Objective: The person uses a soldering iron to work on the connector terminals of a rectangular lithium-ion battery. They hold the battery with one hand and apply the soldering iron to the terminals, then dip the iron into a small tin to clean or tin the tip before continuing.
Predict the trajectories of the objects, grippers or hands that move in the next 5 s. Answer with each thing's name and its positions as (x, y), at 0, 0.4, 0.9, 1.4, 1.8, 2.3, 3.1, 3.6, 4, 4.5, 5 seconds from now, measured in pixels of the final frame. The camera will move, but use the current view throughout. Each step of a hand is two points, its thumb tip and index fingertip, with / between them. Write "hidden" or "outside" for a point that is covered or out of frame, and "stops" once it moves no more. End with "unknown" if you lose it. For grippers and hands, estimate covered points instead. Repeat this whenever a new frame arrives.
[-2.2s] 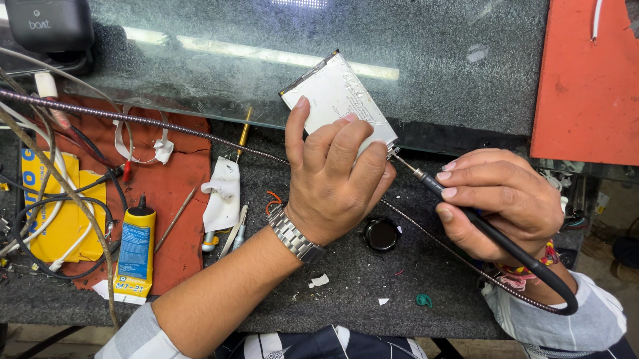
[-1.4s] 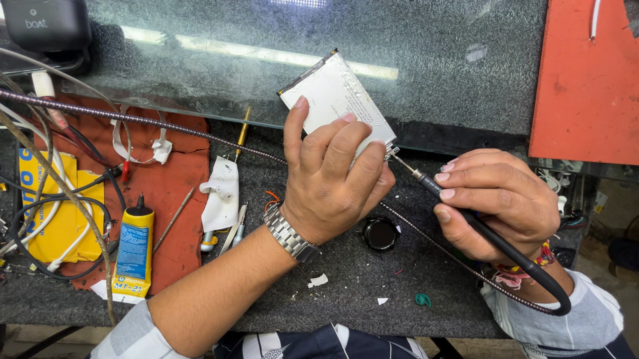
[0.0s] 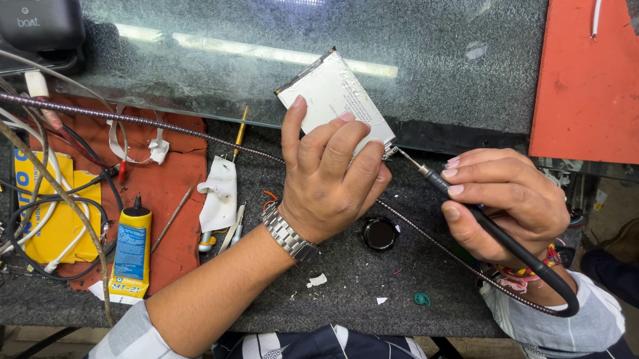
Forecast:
silver rectangular lithium-ion battery: (334, 106) (335, 105) (336, 107) (342, 95) (347, 95) (349, 97) (335, 104) (363, 80) (378, 58) (392, 67) (393, 66)
black soldering iron: (480, 218) (481, 207) (489, 201) (483, 202) (485, 205) (487, 205) (489, 206) (494, 205) (501, 206) (498, 205) (479, 206)
left hand: (379, 161)/(376, 149) (375, 159)/(374, 146) (312, 154)/(333, 155) (288, 153)/(324, 139) (345, 115)/(317, 25) (357, 117)/(320, 32) (331, 128)/(273, 109) (325, 111)/(320, 83) (361, 97)/(361, 48) (368, 105)/(371, 57) (367, 105)/(367, 58)
right hand: (445, 199)/(460, 188) (455, 202)/(473, 178) (461, 208)/(478, 171) (448, 198)/(469, 168) (448, 194)/(466, 167) (445, 189)/(462, 163) (444, 186)/(462, 163) (452, 185)/(464, 162) (470, 186)/(476, 161) (465, 196)/(475, 170) (436, 190)/(456, 176)

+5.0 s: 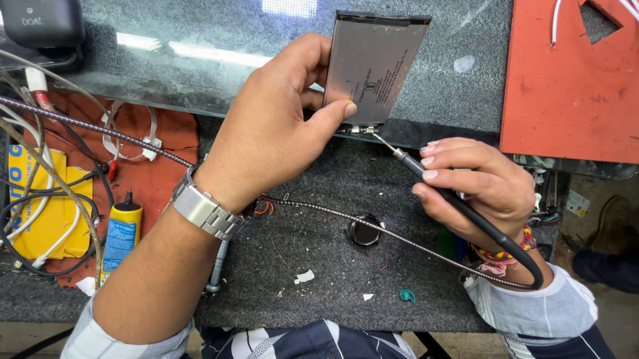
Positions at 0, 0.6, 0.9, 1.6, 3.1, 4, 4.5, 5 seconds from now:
black soldering iron: (455, 200) (451, 199) (451, 200) (449, 199) (438, 199) stops
right hand: (416, 188)/(433, 172) (408, 182)/(423, 169) (408, 181)/(423, 169) (407, 182)/(422, 169) (397, 186)/(413, 173) stops

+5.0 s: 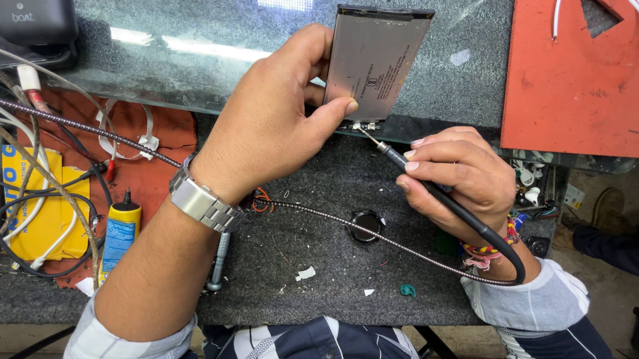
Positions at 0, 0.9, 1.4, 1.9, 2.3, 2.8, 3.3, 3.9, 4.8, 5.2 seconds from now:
black soldering iron: (438, 193) (458, 197) (456, 196) (456, 197) (457, 197) (457, 198) (458, 197) (458, 198) (443, 196) (440, 196)
right hand: (398, 179)/(414, 166) (413, 177)/(432, 168) (411, 175)/(428, 166) (412, 176)/(429, 166) (412, 174)/(430, 165) (411, 175)/(428, 166) (413, 174)/(430, 165) (414, 174)/(432, 165) (398, 177)/(416, 165) (397, 177)/(414, 166)

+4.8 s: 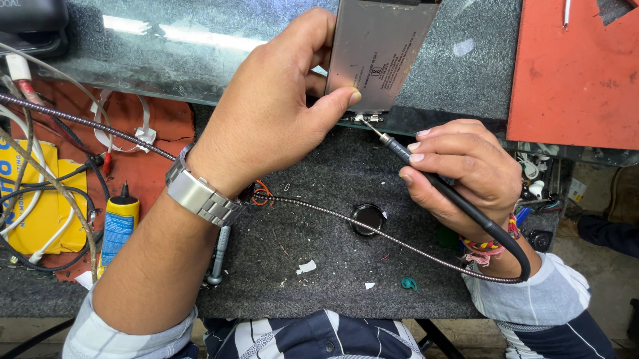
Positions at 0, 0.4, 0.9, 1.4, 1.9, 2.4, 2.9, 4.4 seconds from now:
black soldering iron: (446, 190) (444, 190) (441, 190) (441, 189) (444, 188) (444, 189) (457, 190) (463, 191)
right hand: (401, 170)/(419, 159) (399, 171)/(417, 159) (398, 171)/(414, 161) (397, 172)/(414, 160) (399, 172)/(416, 160) (400, 173)/(416, 160) (414, 168)/(432, 159) (417, 168)/(433, 158)

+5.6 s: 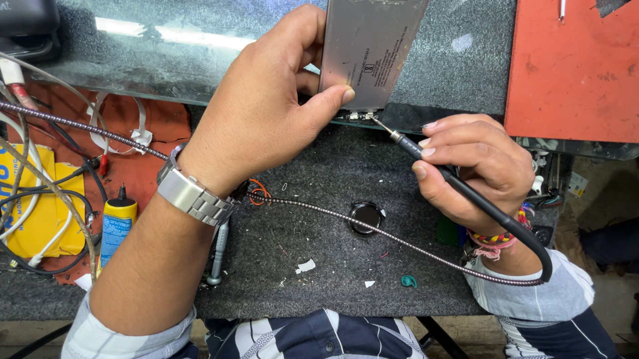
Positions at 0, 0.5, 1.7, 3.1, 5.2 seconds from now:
silver rectangular lithium-ion battery: (368, 51) (369, 51) (341, 67) (291, 81) (291, 81)
black soldering iron: (461, 186) (469, 188) (487, 187) (483, 183) (452, 188)
left hand: (347, 88)/(345, 43) (347, 90)/(345, 39) (328, 72)/outside (36, 178)/(28, 168) unknown
right hand: (415, 163)/(432, 155) (422, 162)/(437, 154) (443, 161)/(453, 151) (445, 164)/(456, 149) (421, 168)/(439, 160)

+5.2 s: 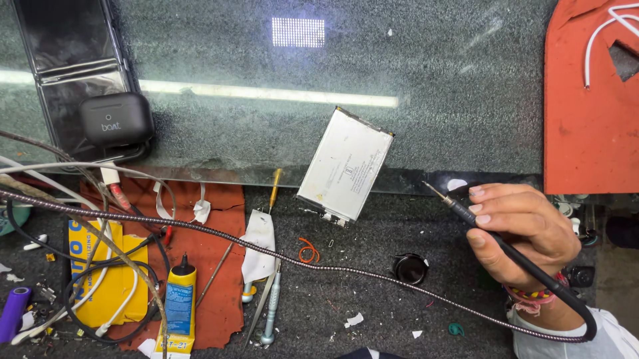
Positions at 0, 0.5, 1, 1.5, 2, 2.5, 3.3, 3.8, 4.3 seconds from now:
black soldering iron: (502, 244) (503, 243) (517, 236) (523, 233) (507, 230) (507, 229) (506, 228) (507, 225) (508, 241)
right hand: (469, 224)/(486, 216) (470, 224)/(486, 214) (482, 217)/(494, 208) (480, 214)/(495, 202) (455, 211)/(471, 201) (457, 210)/(472, 199) (457, 207)/(473, 199) (462, 205)/(476, 197) (469, 227)/(485, 214)

